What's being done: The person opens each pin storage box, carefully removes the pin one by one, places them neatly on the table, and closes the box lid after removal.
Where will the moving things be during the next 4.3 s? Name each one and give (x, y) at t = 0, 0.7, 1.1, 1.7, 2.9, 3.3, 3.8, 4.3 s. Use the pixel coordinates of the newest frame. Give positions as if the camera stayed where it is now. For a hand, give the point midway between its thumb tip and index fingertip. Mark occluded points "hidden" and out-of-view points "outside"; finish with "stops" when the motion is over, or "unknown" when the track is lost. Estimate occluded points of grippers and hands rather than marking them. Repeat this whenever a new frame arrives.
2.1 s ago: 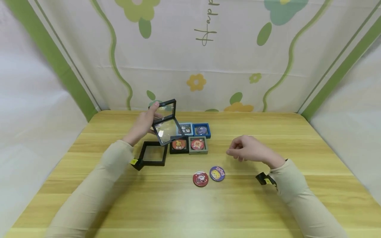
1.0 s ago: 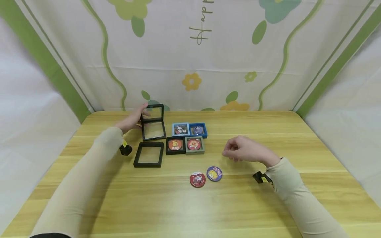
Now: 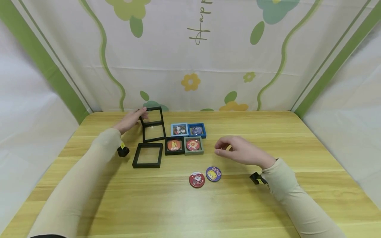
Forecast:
left hand: (145, 111) (147, 113) (147, 118) (148, 134) (148, 139) stops
right hand: (216, 152) (211, 151) (211, 155) (209, 158) (210, 159) stops

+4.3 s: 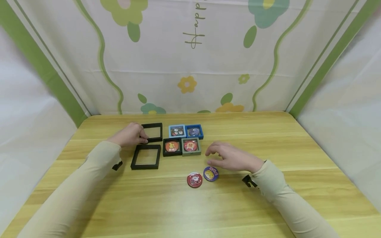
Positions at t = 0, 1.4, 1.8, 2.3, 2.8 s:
left hand: (146, 142) (159, 136) (171, 147) stops

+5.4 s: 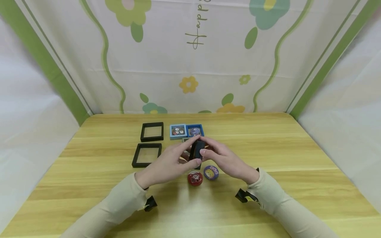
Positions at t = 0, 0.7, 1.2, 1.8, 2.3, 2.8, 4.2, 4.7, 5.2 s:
left hand: (201, 148) (202, 151) (201, 150) (201, 150) (199, 148) (194, 150) stops
right hand: (198, 144) (197, 149) stops

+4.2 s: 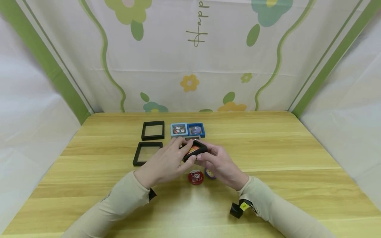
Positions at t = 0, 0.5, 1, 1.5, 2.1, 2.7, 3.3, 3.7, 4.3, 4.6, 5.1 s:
left hand: (194, 150) (194, 149) (194, 148) (194, 149) (194, 147) (193, 145) (193, 143) (188, 138) stops

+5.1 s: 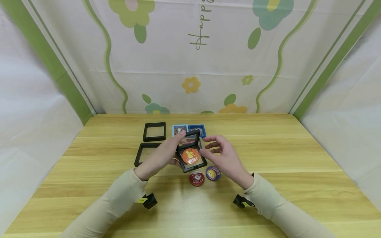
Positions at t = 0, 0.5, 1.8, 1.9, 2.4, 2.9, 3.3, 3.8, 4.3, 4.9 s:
small black display box: (191, 152) (192, 154) (193, 156) (193, 156) (193, 157) (192, 156) (191, 155) (183, 146) stops
orange round pin: (190, 156) (192, 158) (194, 160) (194, 160) (194, 161) (194, 159) (196, 158) (199, 154) (203, 166) (209, 186)
left hand: (188, 138) (191, 140) (193, 142) (193, 142) (192, 143) (190, 140) (189, 139) (180, 131) stops
right hand: (201, 147) (197, 157) (195, 161) (195, 161) (196, 161) (197, 159) (198, 157) (202, 153) (206, 165) (209, 184)

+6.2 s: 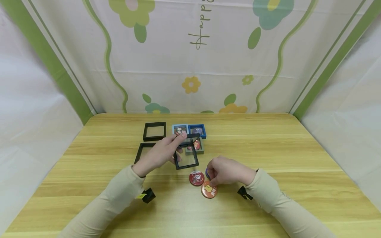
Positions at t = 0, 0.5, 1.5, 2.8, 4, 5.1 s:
small black display box: (186, 152) (183, 152) (173, 146) (174, 149) stops
left hand: (185, 136) (183, 138) (173, 135) (173, 137) (169, 139) (168, 156)
right hand: (212, 184) (211, 178) (223, 153) (225, 155) (224, 152) (220, 156)

